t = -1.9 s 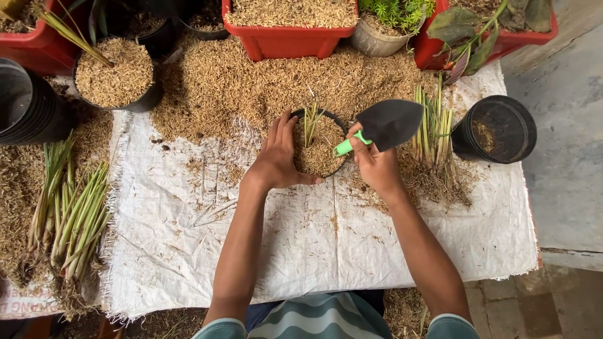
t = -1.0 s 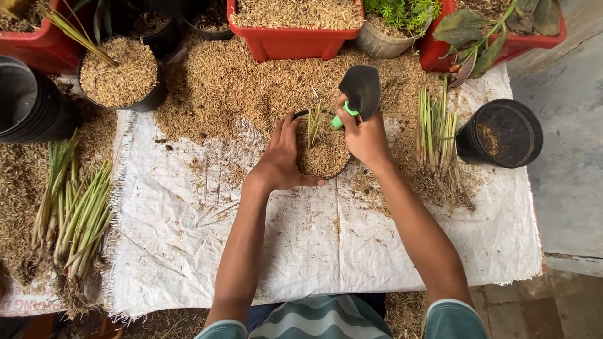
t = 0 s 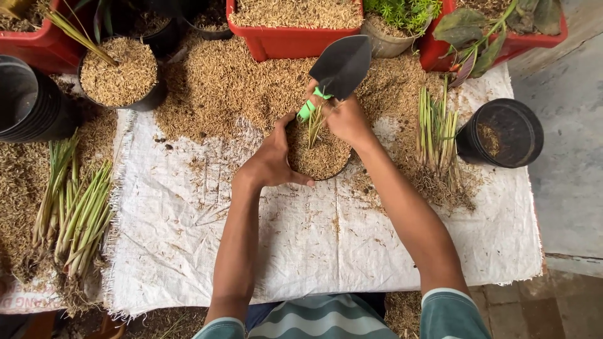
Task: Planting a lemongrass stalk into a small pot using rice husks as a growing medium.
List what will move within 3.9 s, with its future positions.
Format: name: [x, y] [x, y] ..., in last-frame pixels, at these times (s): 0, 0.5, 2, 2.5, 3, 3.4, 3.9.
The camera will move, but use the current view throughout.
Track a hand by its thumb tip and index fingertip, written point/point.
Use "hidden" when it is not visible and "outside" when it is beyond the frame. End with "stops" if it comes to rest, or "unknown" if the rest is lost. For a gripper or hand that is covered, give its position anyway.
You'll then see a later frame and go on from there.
black trowel with green handle: [332, 78] [331, 83] [365, 87] [331, 89] [329, 74] [324, 73] [331, 82]
right hand: [308, 93]/[311, 85] [319, 101]/[315, 104] [345, 106]/[341, 104] [318, 104]/[314, 107] [310, 84]/[308, 86] [302, 94]/[300, 89] [313, 100]/[315, 97]

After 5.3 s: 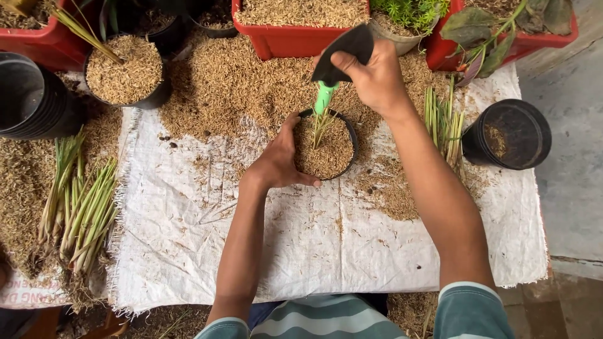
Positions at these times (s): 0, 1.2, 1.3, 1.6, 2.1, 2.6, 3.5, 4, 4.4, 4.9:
black trowel with green handle: [335, 68] [376, 98] [377, 99] [384, 88] [360, 85] [346, 85] [349, 83] [350, 82] [351, 81] [371, 82]
left hand: [314, 190]/[300, 110] [329, 188]/[290, 121] [330, 188]/[287, 125] [304, 162]/[284, 156] [287, 131]/[289, 115] [283, 134]/[285, 125] [295, 149]/[290, 124] [295, 118]/[308, 109] [292, 134]/[296, 120] [292, 142]/[294, 126]
right hand: [331, 55]/[326, 61] [374, 71]/[368, 98] [377, 73]/[370, 98] [381, 62]/[371, 81] [360, 77]/[352, 78] [344, 75]/[339, 77] [347, 71]/[342, 75] [344, 74]/[339, 76] [351, 71]/[346, 78] [373, 67]/[369, 75]

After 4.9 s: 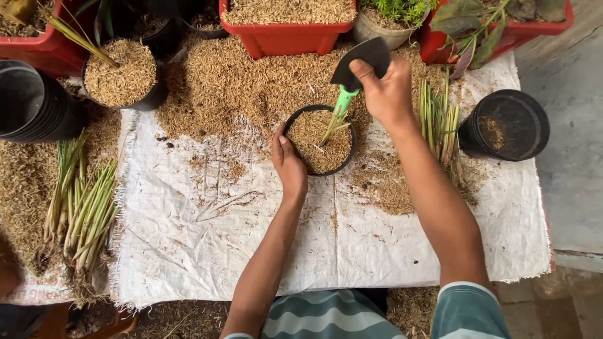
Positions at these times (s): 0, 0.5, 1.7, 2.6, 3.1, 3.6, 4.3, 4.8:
black trowel with green handle: [354, 74] [354, 82] [364, 80] [351, 86] [421, 74] [393, 135] [376, 128] [370, 126]
left hand: [283, 138]/[285, 123] [285, 149]/[278, 130] [281, 134]/[285, 117] [288, 139]/[287, 120] [287, 143]/[281, 122] [278, 144]/[272, 126] [278, 142]/[278, 125] [286, 156]/[281, 132]
right hand: [354, 59]/[353, 68] [354, 71]/[353, 72] [360, 58]/[356, 75] [329, 93]/[329, 81] [406, 98]/[404, 89] [390, 152]/[394, 152] [376, 139]/[368, 135] [373, 139]/[363, 136]

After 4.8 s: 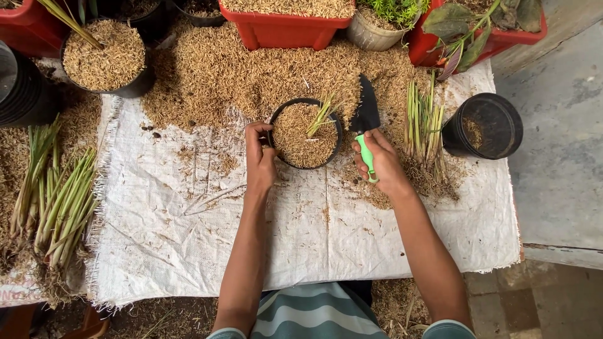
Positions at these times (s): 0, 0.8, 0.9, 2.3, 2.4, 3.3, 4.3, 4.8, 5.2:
black trowel with green handle: [364, 121] [385, 65] [368, 66] [342, 81] [338, 91] [360, 116] [351, 93] [352, 62] [379, 57]
left hand: [280, 150]/[275, 125] [323, 176]/[277, 112] [324, 172]/[276, 114] [323, 171]/[283, 118] [323, 170]/[283, 117] [322, 170]/[283, 110] [321, 166]/[279, 104] [312, 153]/[278, 103] [304, 140]/[280, 100]
right hand: [367, 134]/[356, 130] [354, 70]/[360, 52] [342, 71]/[347, 54] [326, 87]/[325, 95] [329, 100]/[331, 107] [345, 120]/[342, 125] [337, 92]/[333, 94] [332, 67]/[329, 68] [355, 78]/[348, 76]

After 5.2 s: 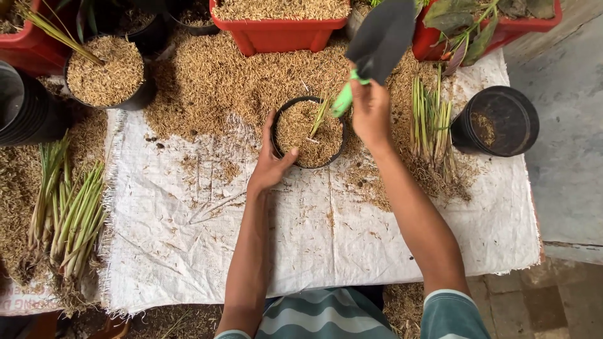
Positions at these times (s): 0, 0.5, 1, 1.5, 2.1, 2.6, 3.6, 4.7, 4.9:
black trowel with green handle: [373, 55] [310, 68] [348, 66] [373, 53] [403, 100] [380, 110] [384, 107] [366, 59] [358, 59]
left hand: [300, 144]/[274, 104] [279, 132]/[272, 107] [275, 132]/[270, 107] [272, 128]/[270, 106] [274, 131]/[272, 107] [272, 130]/[271, 107] [268, 131]/[266, 110] [312, 175]/[269, 119] [315, 173]/[266, 115]
right hand: [349, 78]/[343, 76] [339, 73]/[315, 59] [361, 66]/[343, 57] [397, 72]/[383, 43] [403, 116]/[412, 112] [371, 117]/[371, 120] [389, 117]/[379, 121] [346, 87]/[341, 77] [325, 69]/[327, 53]

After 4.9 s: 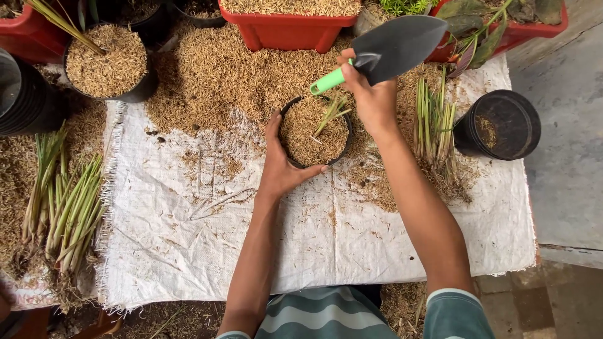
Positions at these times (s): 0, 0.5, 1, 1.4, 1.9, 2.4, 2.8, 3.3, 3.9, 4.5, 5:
black trowel with green handle: [379, 57] [349, 68] [369, 72] [373, 87] [395, 98] [369, 126] [370, 130] [374, 97] [353, 133] [321, 146] [436, 120]
left hand: [328, 171]/[280, 111] [328, 172]/[280, 113] [332, 169]/[280, 107] [330, 168]/[282, 108] [332, 167]/[278, 106] [333, 168]/[275, 108] [330, 167]/[278, 107] [329, 168]/[281, 108] [331, 171]/[283, 109] [326, 163]/[279, 107] [311, 156]/[268, 110]
right hand: [344, 66]/[347, 50] [328, 84]/[327, 79] [343, 79]/[345, 73] [348, 97]/[348, 92] [367, 109]/[364, 105] [344, 137]/[343, 133] [344, 131]/[345, 123] [346, 106]/[347, 99] [328, 139]/[327, 134] [306, 148]/[304, 136] [392, 126]/[399, 111]

